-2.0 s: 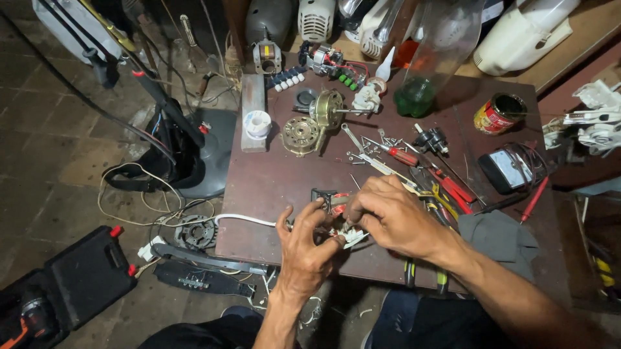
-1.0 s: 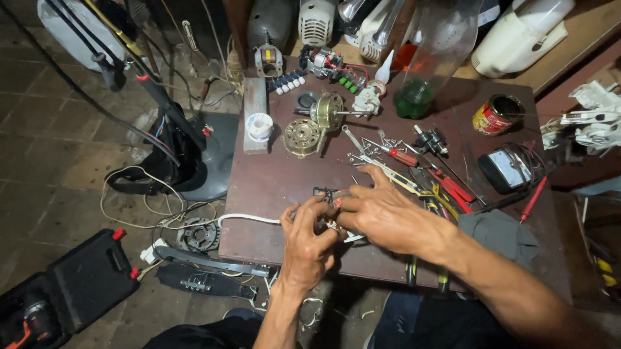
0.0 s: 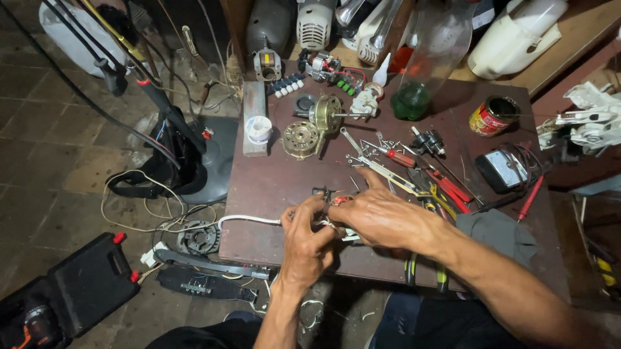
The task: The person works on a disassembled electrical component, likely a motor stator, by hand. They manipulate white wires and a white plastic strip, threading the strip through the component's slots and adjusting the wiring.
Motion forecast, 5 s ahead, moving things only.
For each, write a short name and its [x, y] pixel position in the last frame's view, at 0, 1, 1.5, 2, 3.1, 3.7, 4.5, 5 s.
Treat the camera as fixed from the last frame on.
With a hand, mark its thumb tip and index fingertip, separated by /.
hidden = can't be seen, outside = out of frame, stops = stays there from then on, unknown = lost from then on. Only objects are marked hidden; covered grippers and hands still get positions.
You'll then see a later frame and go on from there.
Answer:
motor stator with copper windings: [333, 208] [332, 210] [347, 208] [345, 211] [345, 216] [343, 216] [333, 215] [330, 216]
white plastic strip: [347, 235] [350, 228] [356, 221] [353, 224] [356, 243] [353, 232] [337, 223] [334, 226]
left hand: [324, 243]/[332, 231] [334, 232]/[335, 232] [331, 231]/[340, 225] [337, 230]/[338, 231] [348, 234]/[343, 224] [347, 232]/[329, 194] [348, 239]/[320, 195] [348, 238]/[320, 196]
right hand: [363, 215]/[344, 225] [349, 216]/[337, 213] [338, 255]/[358, 239] [346, 245]/[351, 240] [374, 279]/[373, 273] [364, 239]/[358, 228] [347, 227]/[343, 217] [334, 228]/[332, 216]

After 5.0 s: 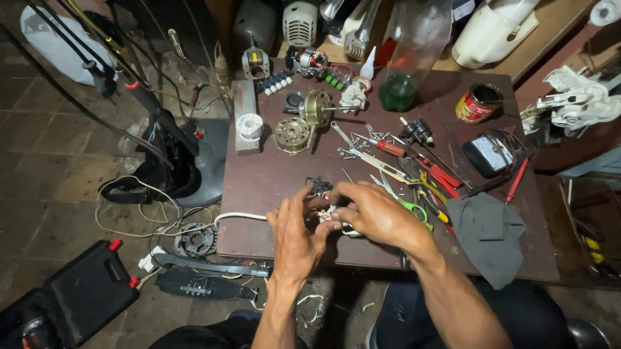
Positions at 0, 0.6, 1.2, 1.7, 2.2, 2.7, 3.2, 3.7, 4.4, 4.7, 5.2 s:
motor stator with copper windings: [324, 206] [324, 205] [335, 205] [339, 205] stops
white plastic strip: [329, 215] [336, 222] [345, 218] [341, 218] [345, 219] [348, 222] [350, 223] [350, 224] [351, 226] [351, 220] [347, 201]
left hand: [343, 226]/[313, 187] [340, 229]/[310, 188] [341, 226]/[339, 203] [335, 222]/[339, 196] [341, 221]/[340, 194] [317, 231]/[340, 198] [324, 226]/[342, 203] [338, 220]/[353, 206] [319, 228]/[348, 193] [325, 247]/[333, 170] [322, 250]/[332, 165]
right hand: [328, 217]/[326, 206] [331, 210]/[326, 213] [337, 187]/[328, 183] [341, 241]/[354, 225] [340, 237]/[351, 232] [351, 244]/[353, 247] [348, 242]/[353, 249] [348, 240]/[353, 244] [346, 249]/[355, 233] [350, 218]/[348, 206] [355, 165]/[353, 162]

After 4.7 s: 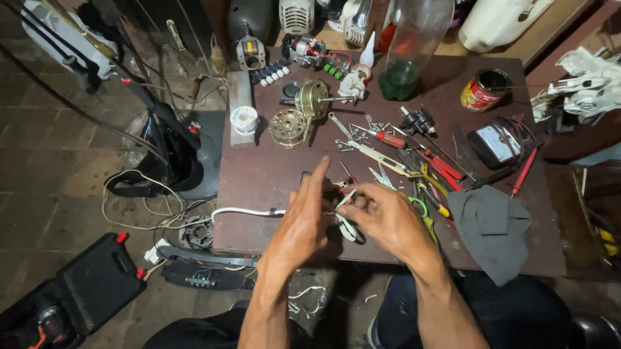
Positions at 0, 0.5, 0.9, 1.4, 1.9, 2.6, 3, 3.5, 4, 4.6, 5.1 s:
white plastic strip: [345, 215] [341, 196] [344, 194] [350, 208] [351, 206] [360, 222] [339, 208] [335, 210] [339, 213] [347, 218] [347, 219]
left hand: [320, 242]/[326, 165] [316, 246]/[324, 159] [316, 246]/[330, 172] [347, 227]/[341, 208] [340, 230]/[337, 229] [333, 223]/[336, 224] [328, 198]/[324, 204] [327, 202]/[325, 205] [335, 208]/[336, 213] [341, 213]/[335, 228] [343, 215]/[342, 223]
right hand: [345, 214]/[343, 201] [349, 159]/[348, 156] [358, 144]/[355, 144] [359, 159]/[352, 168] [357, 184]/[351, 199] [377, 213]/[383, 204] [357, 223]/[355, 215] [349, 223]/[350, 213] [351, 222]/[348, 214] [354, 225]/[356, 223] [351, 230]/[357, 226]

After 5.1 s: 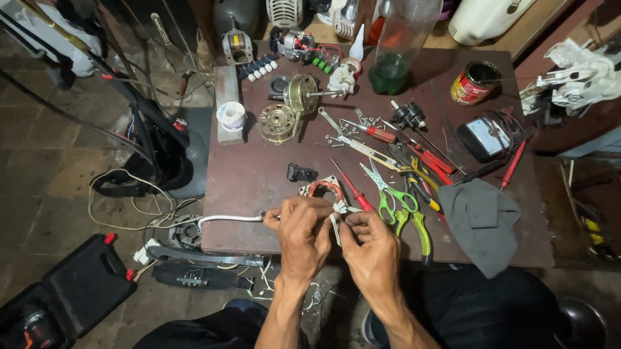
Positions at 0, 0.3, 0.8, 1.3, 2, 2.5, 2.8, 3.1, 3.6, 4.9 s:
right hand: [342, 227]/[347, 222] [342, 223]/[349, 223] [342, 227]/[343, 226] [339, 196]/[321, 197] [329, 169]/[329, 175] [341, 226]/[327, 194] [338, 206]/[328, 200] [349, 212]/[340, 208] [345, 211]/[338, 207] [335, 205]/[333, 190]

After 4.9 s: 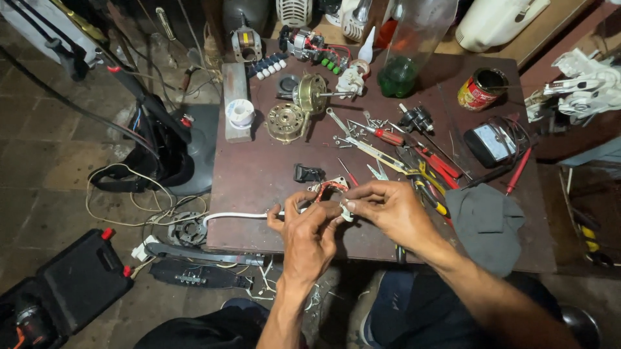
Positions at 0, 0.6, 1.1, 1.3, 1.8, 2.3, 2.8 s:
right hand: [345, 206]/[343, 192] [355, 230]/[345, 208] [358, 214]/[347, 212] [362, 219]/[347, 214] [347, 229]/[357, 214] [362, 249]/[357, 242] [370, 256]/[361, 248]

